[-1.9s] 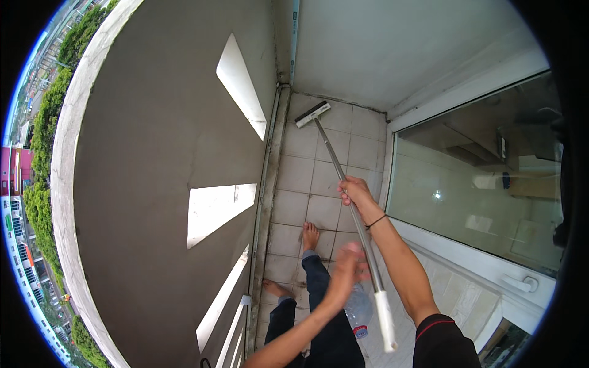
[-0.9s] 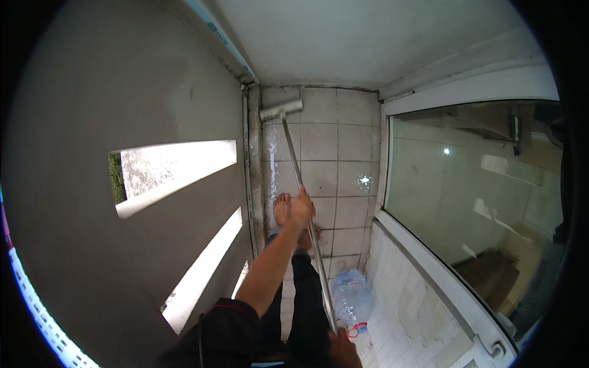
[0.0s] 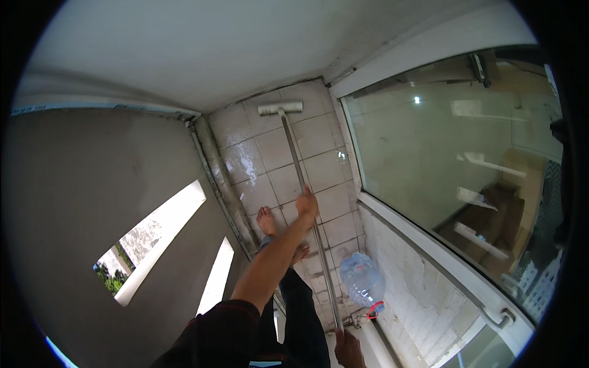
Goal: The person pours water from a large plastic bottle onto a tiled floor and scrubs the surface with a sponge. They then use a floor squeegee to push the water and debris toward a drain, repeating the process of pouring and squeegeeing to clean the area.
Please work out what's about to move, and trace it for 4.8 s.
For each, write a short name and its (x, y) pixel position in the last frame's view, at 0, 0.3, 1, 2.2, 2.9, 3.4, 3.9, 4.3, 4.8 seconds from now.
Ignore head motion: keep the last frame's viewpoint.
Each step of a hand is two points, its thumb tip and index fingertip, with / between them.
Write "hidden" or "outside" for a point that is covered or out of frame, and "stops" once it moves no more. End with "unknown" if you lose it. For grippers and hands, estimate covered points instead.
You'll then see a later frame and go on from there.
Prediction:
long-handled floor brush with squeegee: (302, 181) (318, 183) (346, 223) (326, 218) (299, 221) (322, 268) (349, 304) (328, 283) (282, 216)
left hand: (306, 186)/(313, 204) (317, 179)/(323, 199) (345, 231)/(343, 243) (329, 218)/(325, 231) (298, 217)/(285, 220) (328, 270)/(326, 277) (353, 304)/(349, 307) (332, 282)/(329, 285) (279, 210)/(282, 212)
right hand: (334, 339)/(336, 335) (334, 327)/(330, 330) (360, 350)/(353, 359) (370, 332)/(367, 339) (363, 329)/(361, 328) (369, 363)/(368, 366) outside outside (339, 325)/(332, 336)

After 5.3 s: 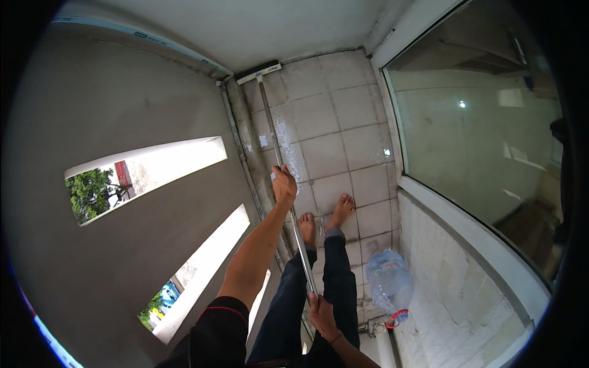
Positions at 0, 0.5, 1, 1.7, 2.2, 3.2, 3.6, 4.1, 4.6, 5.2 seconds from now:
long-handled floor brush with squeegee: (279, 160) (289, 173) (336, 291) (360, 277) (314, 153) (345, 344) (361, 271) (379, 146) (381, 254) (363, 325)
left hand: (284, 165)/(281, 171) (297, 179)/(294, 184) (340, 289)/(336, 290) (362, 279)/(358, 281) (310, 152)/(304, 158) (345, 344)/(340, 346) (359, 270)/(352, 271) (361, 135)/(356, 143) (375, 252)/(366, 250) (364, 324)/(361, 325)
right hand: (312, 295)/(313, 302) (325, 294)/(324, 300) outside outside (333, 287)/(329, 297) outside (358, 367)/outside (388, 268)/(379, 284) (361, 356)/(352, 362) outside

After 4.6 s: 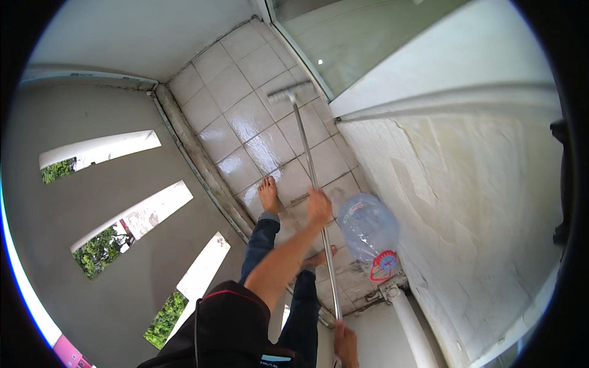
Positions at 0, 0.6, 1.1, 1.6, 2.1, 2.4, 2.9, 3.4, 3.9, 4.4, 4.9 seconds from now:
long-handled floor brush with squeegee: (314, 182) (338, 283) (343, 266) (381, 274) (406, 281) (419, 279) (423, 281) stops
large clear plastic bottle with red handle: (368, 229) (368, 229) (368, 228) (369, 231) (362, 265) (362, 272) (360, 270) (356, 279) (317, 273) (222, 126) (209, 81)
left hand: (321, 190)/(313, 192) (343, 283)/(343, 286) (325, 246)/(338, 245) (375, 268)/(367, 259) (399, 282)/(399, 267) (406, 282)/(414, 262) (378, 272)/(384, 251) (276, 237)/(277, 229) (273, 221)/(288, 226) (192, 153)/(211, 142) (186, 141)/(201, 130)
right hand: (340, 323)/(336, 334) outside (379, 265)/(384, 261) (377, 261)/(380, 263) (367, 290)/(367, 293) (361, 303)/(364, 301) (352, 313)/(356, 309) (351, 317)/(354, 317) outside (61, 165)/(49, 161) (125, 25)/(130, 14)

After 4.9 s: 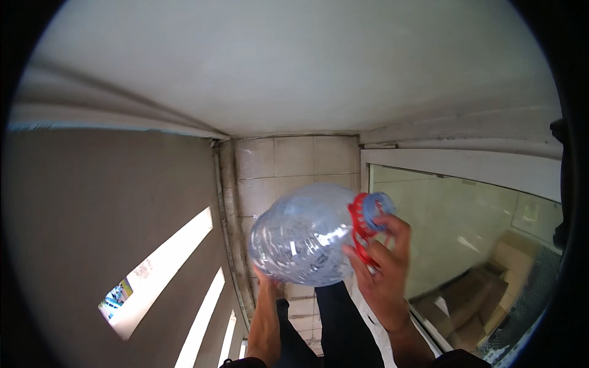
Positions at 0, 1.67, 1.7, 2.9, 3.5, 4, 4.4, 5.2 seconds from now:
large clear plastic bottle with red handle: (311, 235) (269, 212) (270, 210) (288, 175) (306, 170) (329, 185) (336, 199) (330, 253)
left hand: (253, 256)/(265, 244) (258, 266)/(263, 257) (258, 265)/(263, 257) (233, 180)/(238, 179) (265, 128)/(263, 133) (330, 138)/(324, 141) (351, 160)/(343, 161) (361, 219)/(347, 213)
right hand: (344, 254)/(364, 256) (257, 162)/(255, 160) (258, 162)/(256, 159) (333, 147)/(341, 146) (352, 191)/(352, 193) (350, 229)/(349, 232) (339, 241)/(338, 244) (321, 283)/(318, 287)

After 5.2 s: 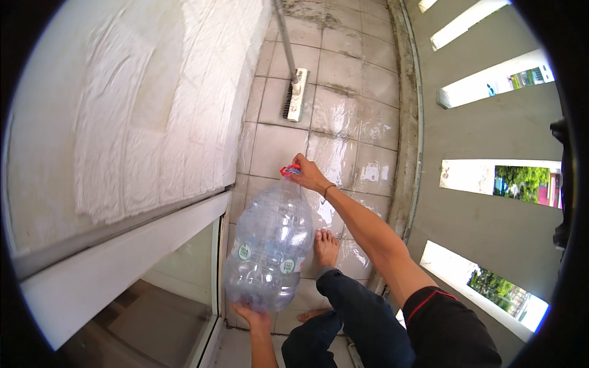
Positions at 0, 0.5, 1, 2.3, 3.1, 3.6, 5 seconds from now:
large clear plastic bottle with red handle: (270, 247) (336, 212) (420, 95) (372, 1) outside outside outside
left hand: (230, 299)/(243, 286) (289, 251)/(301, 248) (345, 169)/(335, 166) outside/(351, 31) outside/(370, 19) outside/(375, 13) outside
right hand: (291, 177)/(295, 165) (386, 210)/(381, 198) (442, 123)/(441, 112) outside outside outside outside

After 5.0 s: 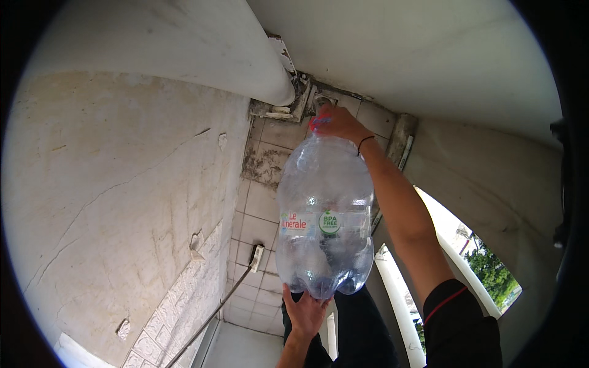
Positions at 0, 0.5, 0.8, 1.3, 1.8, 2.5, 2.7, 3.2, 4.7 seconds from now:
long-handled floor brush with squeegee: (219, 307) (219, 307) (219, 307) (202, 298) (197, 269) (319, 297) (309, 299) (306, 259) (301, 204)
large clear plastic bottle with red handle: (325, 213) (318, 222) (307, 234) (321, 256) (325, 279) (329, 277) stops
left hand: (283, 287)/(320, 276) (271, 265)/(291, 256) (263, 291)/(266, 287) (193, 315)/(199, 315) (214, 295)/(215, 303) (321, 323)/(322, 317) (312, 318)/(314, 313) (313, 267)/(315, 266) (330, 199)/(333, 199)
right hand: (319, 129)/(324, 116) (344, 179)/(345, 171) (322, 267)/(317, 263) (322, 297)/(321, 297) (316, 314)/(319, 310) outside outside outside (281, 359)/(284, 349)

